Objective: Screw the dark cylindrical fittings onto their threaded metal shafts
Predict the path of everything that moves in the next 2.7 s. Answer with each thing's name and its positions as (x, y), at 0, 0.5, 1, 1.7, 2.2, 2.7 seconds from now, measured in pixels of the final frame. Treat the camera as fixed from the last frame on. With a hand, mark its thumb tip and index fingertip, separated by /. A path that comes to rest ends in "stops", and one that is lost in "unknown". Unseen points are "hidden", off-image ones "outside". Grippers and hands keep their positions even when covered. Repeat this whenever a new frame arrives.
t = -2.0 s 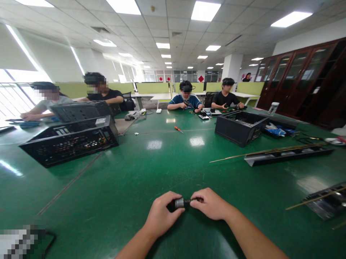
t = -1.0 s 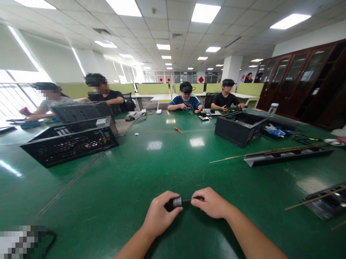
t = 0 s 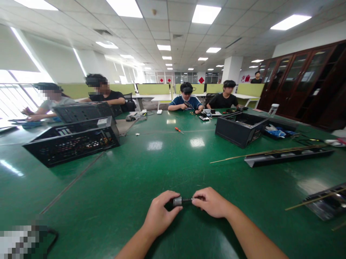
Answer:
dark cylindrical fitting with silver band and threaded shaft: (177, 201) (177, 201) (177, 201) (174, 199) (138, 214) (74, 239)
small dark threaded nut: (193, 199) (194, 199) (195, 198) (207, 193) (204, 193) (200, 203)
right hand: (193, 202)/(193, 206) (194, 201)/(194, 206) (195, 201)/(196, 207) (206, 195)/(206, 198) (205, 198)/(201, 194) (203, 210)/(196, 204)

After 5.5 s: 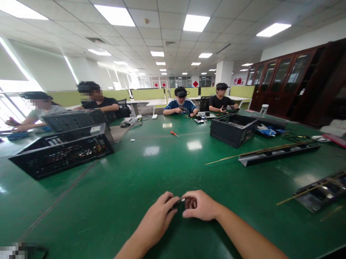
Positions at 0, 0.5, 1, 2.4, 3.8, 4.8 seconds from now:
left hand: (172, 211)/(180, 202) (178, 213)/(180, 202) (180, 213)/(181, 206) (177, 214)/(179, 206) stops
right hand: (183, 218)/(182, 206) (184, 212)/(185, 215) (184, 210)/(183, 212) (185, 212)/(184, 211) (186, 211)/(186, 211) unknown

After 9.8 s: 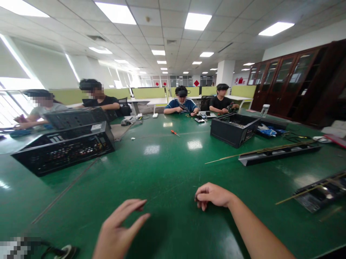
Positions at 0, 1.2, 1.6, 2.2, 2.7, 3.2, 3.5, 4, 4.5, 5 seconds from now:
dark cylindrical fitting with silver band and threaded shaft: (66, 253) (66, 253) (66, 253) hidden hidden hidden (178, 200) stops
small dark threaded nut: (197, 199) (220, 220) hidden hidden hidden hidden hidden hidden hidden (185, 200)
right hand: (196, 199)/(196, 203) (192, 192)/(190, 194) (203, 172)/(198, 178) (199, 174)/(195, 181) (197, 177)/(195, 183) (192, 190)/(190, 185) (188, 208)/(187, 197) (186, 204)/(184, 202) stops

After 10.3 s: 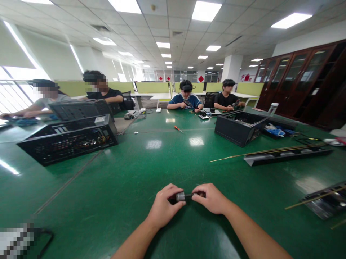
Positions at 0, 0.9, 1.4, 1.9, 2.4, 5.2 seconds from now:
right hand: (193, 198)/(191, 198) (194, 196)/(192, 197) (194, 196)/(193, 197) (196, 196)/(194, 197) (196, 195)/(194, 196) (198, 203)/(190, 197)

